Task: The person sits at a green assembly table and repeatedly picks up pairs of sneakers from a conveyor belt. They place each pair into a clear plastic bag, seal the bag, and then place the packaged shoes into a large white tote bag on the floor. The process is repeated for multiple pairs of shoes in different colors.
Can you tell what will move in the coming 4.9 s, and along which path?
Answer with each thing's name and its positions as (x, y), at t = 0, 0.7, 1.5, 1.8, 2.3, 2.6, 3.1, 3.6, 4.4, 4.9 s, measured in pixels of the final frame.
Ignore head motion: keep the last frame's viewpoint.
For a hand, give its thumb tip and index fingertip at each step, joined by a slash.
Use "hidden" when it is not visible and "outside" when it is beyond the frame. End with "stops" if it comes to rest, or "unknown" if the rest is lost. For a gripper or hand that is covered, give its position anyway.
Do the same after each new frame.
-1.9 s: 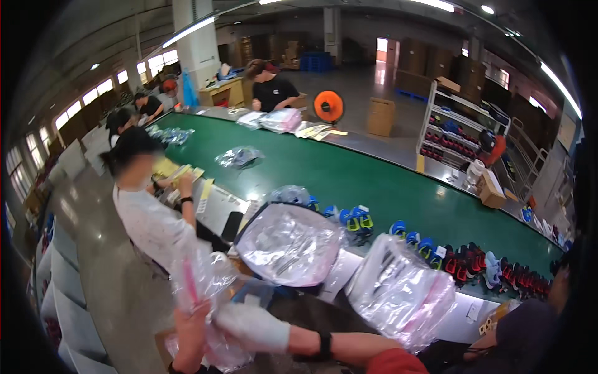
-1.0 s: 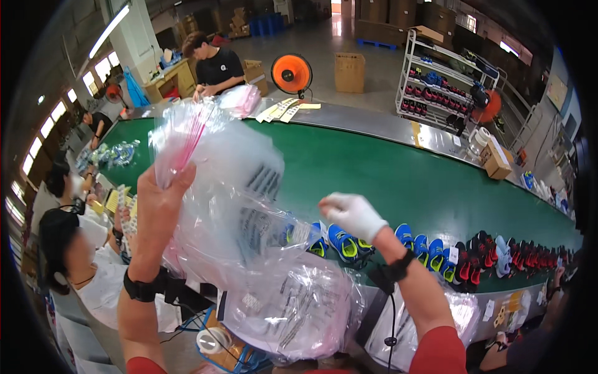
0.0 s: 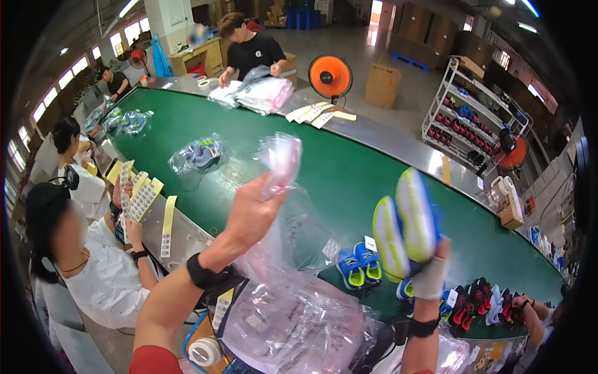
bundle of clear zip bags: (276, 201) (422, 239) (373, 215) (369, 207) (336, 234) (333, 235) (366, 253) (270, 195) (349, 224) (405, 225)
pair of blue and lime sneakers: (406, 224) hidden hidden hidden (294, 233) stops
pair of blue and lime sneakers: (359, 266) (359, 266) (359, 266) (359, 266) hidden hidden hidden (322, 248) (415, 263) (373, 283)
clear plastic bag: (304, 238) (398, 263) hidden hidden (290, 232) stops
clear plastic bag: hidden hidden hidden hidden hidden (372, 264) (387, 249) (296, 227) (353, 258) (398, 270)
left hand: (284, 191)/(283, 180) (426, 267)/(427, 261) (382, 254)/(377, 251) (336, 205)/(338, 194) (342, 207)/(343, 191) (335, 224)/(334, 220) (356, 286)/(358, 276) (265, 190)/(261, 187) (348, 219)/(347, 219) (413, 242)/(411, 236)
right hand: (432, 238)/(416, 236) (379, 291)/(379, 277) (305, 274)/(305, 271) (278, 222)/(278, 217) (343, 249)/(339, 236) (404, 263)/(414, 253) (343, 262)/(345, 245) (332, 263)/(335, 248) (444, 288)/(436, 271) (368, 330)/(370, 320)

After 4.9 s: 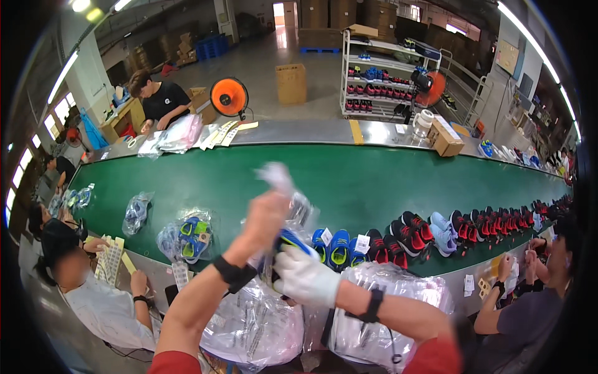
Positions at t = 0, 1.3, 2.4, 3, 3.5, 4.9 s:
bundle of clear zip bags: (278, 194) (259, 209) (235, 198) (226, 204) (253, 202) (299, 214)
pair of blue and lime sneakers: (290, 254) hidden hidden hidden (212, 224) (212, 224)
pair of blue and lime sneakers: (329, 247) (329, 247) (329, 247) (298, 241) (352, 196) hidden
clear plastic bag: (288, 234) hidden hidden hidden (211, 230) (211, 230)
clear plastic bag: hidden (302, 229) (251, 241) (255, 239) (279, 235) (261, 229)
left hand: (290, 206)/(292, 202) (252, 209)/(255, 208) (231, 209)/(232, 208) (222, 207)/(223, 205) (254, 202)/(253, 202) (307, 243)/(301, 241)
right hand: (293, 296)/(290, 286) (335, 228)/(342, 228) (261, 239)/(260, 234) (286, 266)/(292, 258) (377, 206)/(363, 197) (265, 228)/(264, 220)

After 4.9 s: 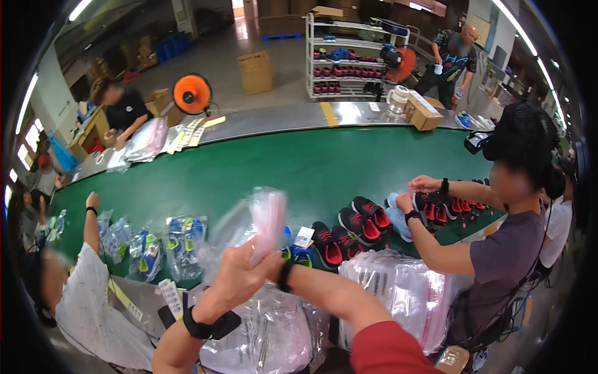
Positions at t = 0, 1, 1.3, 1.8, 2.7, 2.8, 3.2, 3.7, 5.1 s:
bundle of clear zip bags: (262, 224) (236, 226) (291, 249) (174, 216) (224, 218) (234, 206) (348, 181) (377, 242) hidden
pair of blue and lime sneakers: (297, 251) (297, 251) (297, 251) (297, 251) (342, 186) (397, 154) (362, 237) hidden hidden
clear plastic bag: (229, 238) (266, 229) (154, 234) stops
clear plastic bag: hidden hidden hidden (227, 233) (268, 212) (298, 210) (326, 226) (347, 213) hidden
left hand: (276, 255)/(270, 252) (253, 239)/(253, 236) (267, 300)/(277, 289) (177, 214)/(180, 212) (216, 212)/(214, 206) (234, 207)/(228, 203) (344, 213)/(342, 210) (381, 274)/(391, 264) unknown
right hand: (233, 237)/(230, 228) (276, 263)/(273, 252) (254, 246)/(252, 236) (281, 232)/(281, 221) (379, 195)/(362, 196) (433, 178)/(407, 167) (360, 262)/(367, 249) (332, 273)/(328, 270) outside

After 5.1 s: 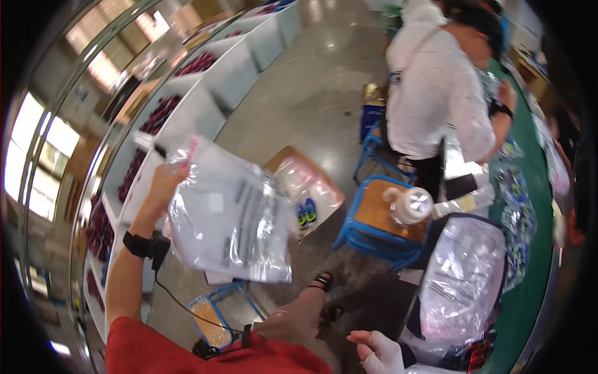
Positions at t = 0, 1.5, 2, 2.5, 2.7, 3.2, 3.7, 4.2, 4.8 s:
bundle of clear zip bags: (229, 213) (231, 231) hidden hidden hidden hidden hidden hidden hidden
clear plastic bag: hidden hidden (464, 234) (464, 234) (463, 250) (458, 251) (487, 236) (491, 249) (517, 283)
left hand: (188, 169)/(190, 169) (248, 251)/(252, 247) (454, 286)/(462, 268) (450, 277)/(464, 265) (457, 235)/(472, 217) (454, 217)/(460, 210) (501, 197)/(499, 194) (503, 245)/(527, 240) (531, 281)/(527, 282)
right hand: (366, 347)/(360, 334) (290, 279)/(291, 276) (448, 333)/(451, 327) (467, 330)/(467, 326) (461, 306)/(464, 303) (463, 284)/(465, 283) (483, 280)/(500, 275) (501, 287)/(504, 278) (527, 296)/(518, 294)

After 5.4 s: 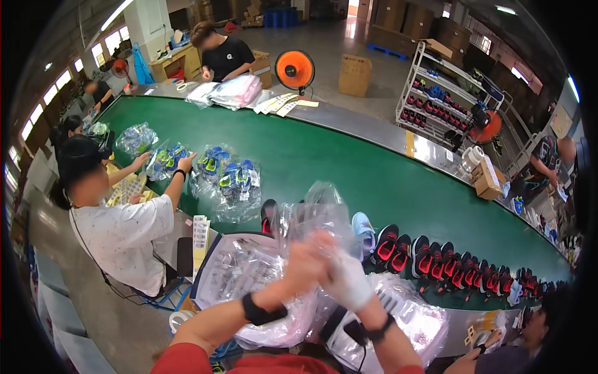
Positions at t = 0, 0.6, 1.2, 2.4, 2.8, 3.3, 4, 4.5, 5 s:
pair of black and red sneakers: (275, 218) (275, 218) (272, 218) (309, 205) (334, 245) (317, 230) (235, 181) stops
clear plastic bag: (313, 224) (277, 218) (203, 203) (297, 191) (342, 227) (315, 229) (231, 188) stops
clear plastic bag: hidden hidden hidden hidden hidden hidden (229, 206) (292, 201) (331, 235)
left hand: (333, 257)/(334, 256) (274, 241)/(277, 237) (181, 181)/(179, 185) (331, 230)/(334, 226) (378, 226)/(378, 222) (336, 242)/(336, 239) (245, 191)/(246, 192) (302, 209)/(312, 212) (311, 216)/(315, 215)
right hand: (323, 267)/(325, 252) (276, 229)/(276, 227) (266, 239)/(270, 234) (326, 242)/(337, 242) (322, 261)/(326, 258) (297, 243)/(297, 239) (256, 216)/(259, 221) (324, 232)/(320, 232) (347, 261)/(357, 244)

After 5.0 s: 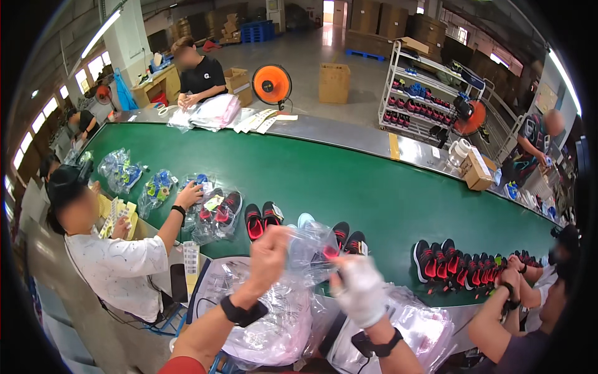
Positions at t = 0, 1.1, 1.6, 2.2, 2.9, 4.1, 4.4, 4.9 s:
pair of black and red sneakers: (263, 221) (256, 221) (324, 198) (309, 269) (308, 240) (244, 218) stops
clear plastic bag: (306, 252) (207, 257) (253, 234) (300, 257) (309, 237) (236, 222) stops
left hand: (284, 237)/(288, 235) (170, 229)/(175, 234) (228, 210)/(234, 214) (363, 267)/(363, 266) (342, 292)/(349, 290) (312, 267)/(317, 261) (400, 348)/(395, 343) (381, 331)/(385, 332)
right hand: (327, 277)/(335, 260) (252, 245)/(256, 236) (357, 197)/(338, 192) (322, 311)/(328, 299) (314, 289)/(319, 281) (318, 278)/(319, 276) (435, 336)/(430, 339) (417, 346)/(415, 345)

